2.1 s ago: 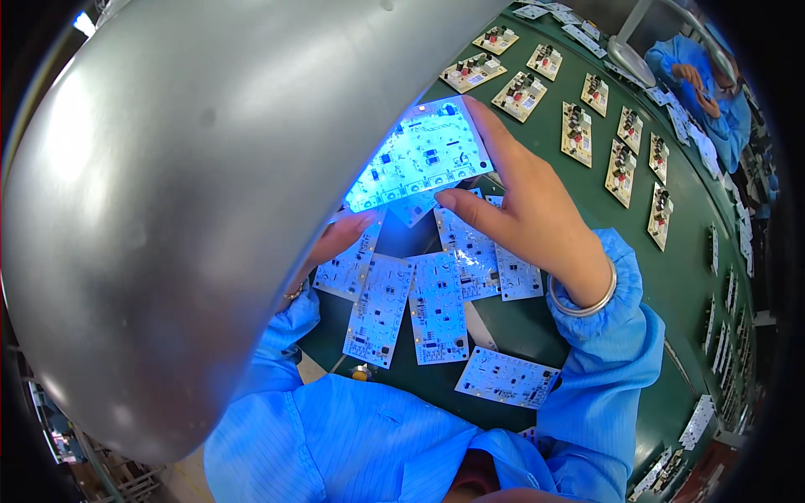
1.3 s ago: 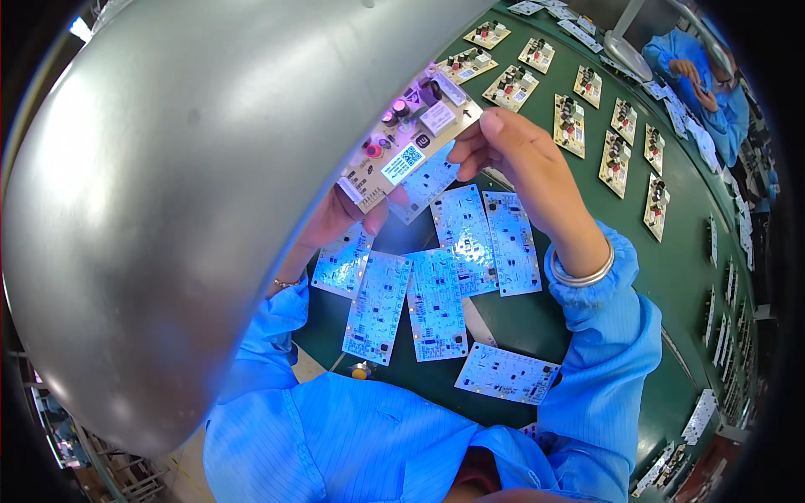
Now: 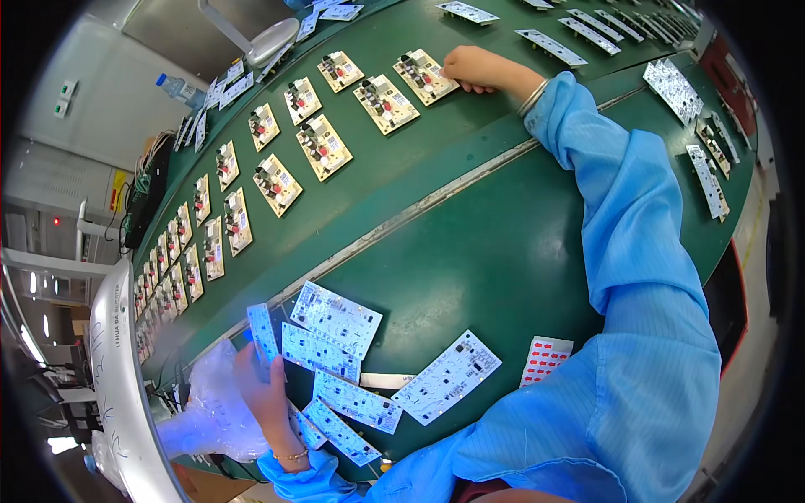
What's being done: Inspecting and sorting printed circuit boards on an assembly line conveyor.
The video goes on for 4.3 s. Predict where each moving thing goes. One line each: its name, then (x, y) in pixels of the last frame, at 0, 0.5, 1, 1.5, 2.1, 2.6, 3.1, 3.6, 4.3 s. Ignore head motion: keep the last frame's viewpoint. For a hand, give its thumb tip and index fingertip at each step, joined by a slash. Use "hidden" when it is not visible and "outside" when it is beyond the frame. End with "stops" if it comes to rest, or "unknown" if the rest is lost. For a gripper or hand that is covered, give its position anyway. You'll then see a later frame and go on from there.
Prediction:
white circuit board: (262, 333) (260, 341) (230, 355) (220, 389) (198, 380) (273, 449) outside outside (370, 447)
white circuit board: (707, 180) (707, 180) (707, 180) (707, 180) (707, 180) (707, 180) (707, 180) (707, 180) (689, 178)
left hand: (275, 359)/(250, 346) (281, 362)/(248, 340) (262, 368)/(207, 362) (260, 384)/(193, 424) (225, 383)/(182, 395) (290, 406)/(204, 413) outside (339, 468)/(414, 426) (299, 406)/(352, 366)
right hand: (449, 72)/(461, 84) (379, 168)/(387, 159) (271, 353)/(213, 306) (274, 357)/(210, 299) (252, 301)/(251, 288) (308, 413)/(240, 353) (365, 495)/(307, 502) (474, 478)/(436, 476) (673, 204)/(682, 185)

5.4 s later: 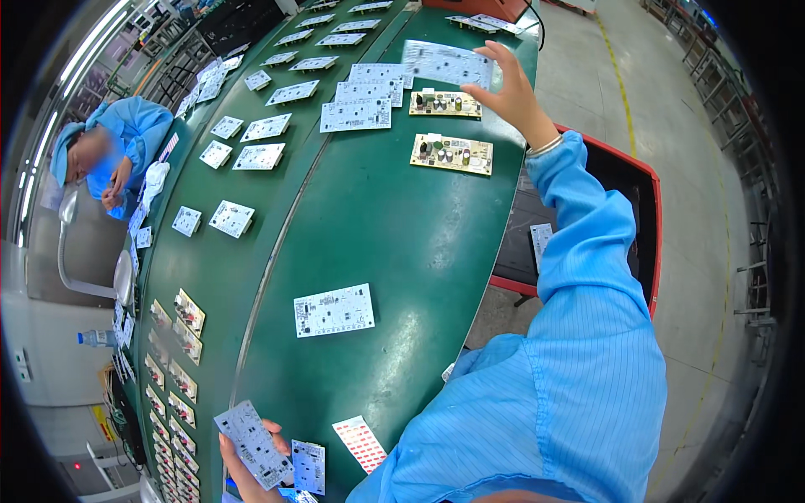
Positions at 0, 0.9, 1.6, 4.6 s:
white circuit board: (253, 444) (261, 440) (265, 430) (246, 430)
white circuit board: (447, 63) (399, 139) (387, 156) (390, 211)
left hand: (221, 434)/(260, 423) (229, 431)/(266, 419) (227, 426)/(270, 417) (205, 419)/(238, 404)
right hand: (467, 87)/(488, 42) (443, 159)/(467, 70) (417, 184)/(436, 111) (510, 22)/(530, 19)

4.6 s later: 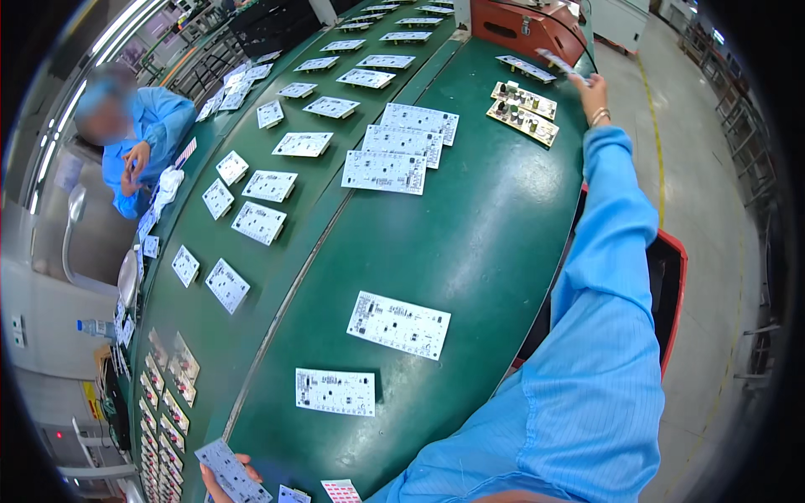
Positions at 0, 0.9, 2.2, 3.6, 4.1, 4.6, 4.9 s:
white circuit board: (233, 474) (245, 484) (298, 435) (293, 427) stops
white circuit board: (560, 63) (323, 412) (381, 304) (375, 420) stops
sheet of red arrow stickers: (341, 492) (341, 492) (341, 492) outside outside outside outside
left hand: (198, 467)/(227, 452) (218, 486)/(251, 473) (286, 422)/(282, 393) (368, 487)/(339, 469) (357, 496)/(342, 484) (352, 492)/(352, 486) (354, 490)/(355, 487)
right hand: (573, 74)/(594, 73) (406, 372)/(407, 348) (441, 296)/(458, 239) (376, 478)/(356, 471) (361, 489)/(354, 483) (362, 483)/(357, 479) (367, 490)/(358, 478)

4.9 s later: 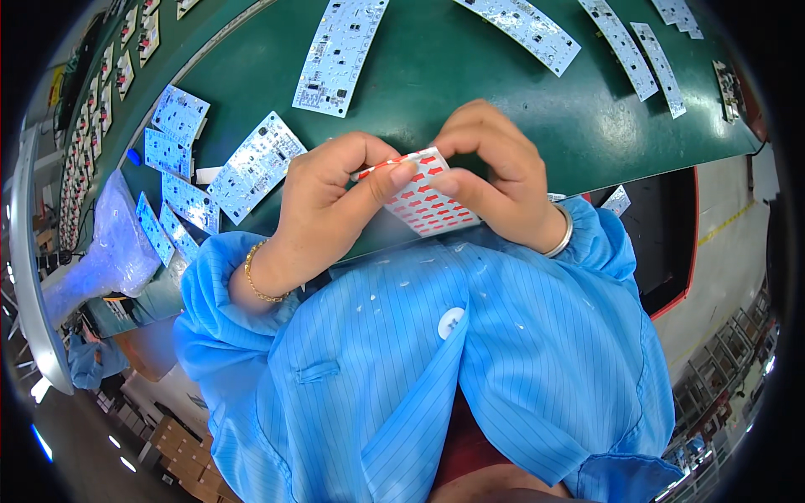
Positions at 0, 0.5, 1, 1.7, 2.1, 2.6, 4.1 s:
left hand: (407, 172)/(399, 172) (400, 177)/(405, 168) (412, 182)/(412, 170) (414, 177)/(415, 161) (415, 175)/(412, 166) (418, 180)/(409, 177) (406, 166)/(394, 166)
right hand: (433, 182)/(433, 152) (445, 175)/(449, 152) (448, 165)/(452, 158) (452, 161)/(459, 145) (454, 160)/(463, 151) (452, 161)/(460, 153) (671, 90)/(666, 94)

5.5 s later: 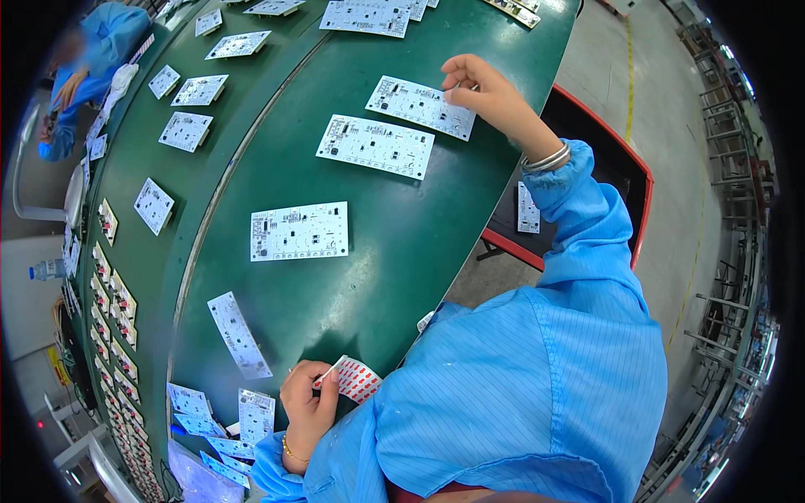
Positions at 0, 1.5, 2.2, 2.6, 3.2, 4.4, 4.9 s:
white circuit board: (421, 107) (421, 107) (421, 107) (450, 105) (564, 3) outside outside
overlapping bunch of white circuit boards: (374, 13) (374, 13) (374, 13) (374, 13) (374, 13) (320, 68) (249, 202)
sheet of red arrow stickers: (355, 379) (359, 376) (366, 369) (357, 366) (352, 359) (367, 349) (419, 337)
small red arrow sticker: (445, 97) hidden (461, 99) (472, 106) hidden hidden hidden
left hand: (335, 371)/(328, 372) (339, 366)/(332, 369) (348, 360)/(341, 361) (340, 358)/(333, 359) (335, 353)/(328, 356) (347, 339)/(343, 341) (403, 316)/(399, 316)
right hand: (450, 100)/(445, 75) (451, 98)/(451, 79) (475, 89)/(477, 68) (473, 138)/(488, 76) (558, 11)/(591, 14) (340, 77)/(329, 38) (281, 195)/(258, 135)

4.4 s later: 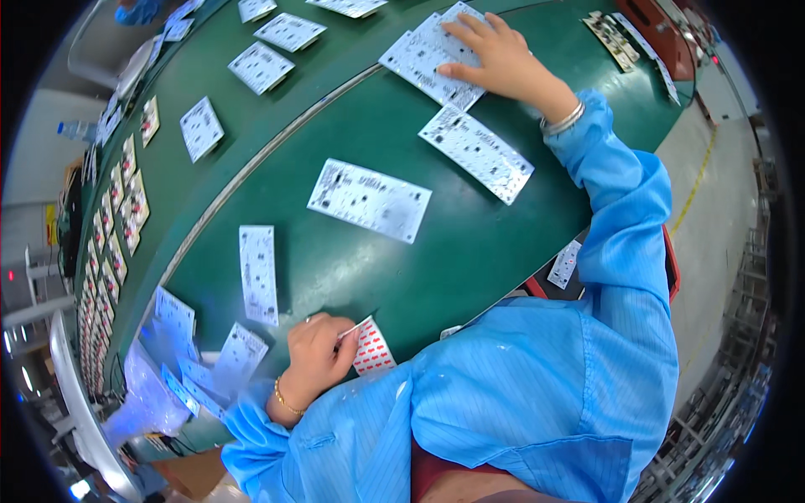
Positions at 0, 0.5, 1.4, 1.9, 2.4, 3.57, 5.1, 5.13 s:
white circuit board: (370, 200) (370, 200) (370, 200) (370, 200) (276, 255) (234, 227) stops
white circuit board: (475, 153) (475, 153) (456, 66) (406, 95) stops
overlapping bunch of white circuit boards: (440, 53) (335, 155) (273, 226) (295, 193) (305, 180) (331, 169) stops
sheet of red arrow stickers: (370, 347) (431, 357) (326, 375) (370, 349) (298, 338) (538, 34) (522, 88) (522, 88)
white circuit board: (201, 128) (201, 128) (201, 128) (201, 128) (201, 128) (201, 128) (166, 165) (155, 184)
left hand: (354, 330)/(349, 330) (424, 334)/(421, 333) (325, 357)/(313, 351) (361, 352)/(350, 343) (297, 341)/(284, 336) (222, 426)/(206, 423) (169, 200)/(136, 160) (160, 214)/(123, 175)
right hand: (448, 68)/(451, 26) (351, 165)/(351, 92) (492, 116)/(476, 84) (374, 227)/(338, 163) (307, 282)/(262, 261) (550, 17)/(539, 14) (347, 359)/(325, 357) (348, 358)/(325, 356)

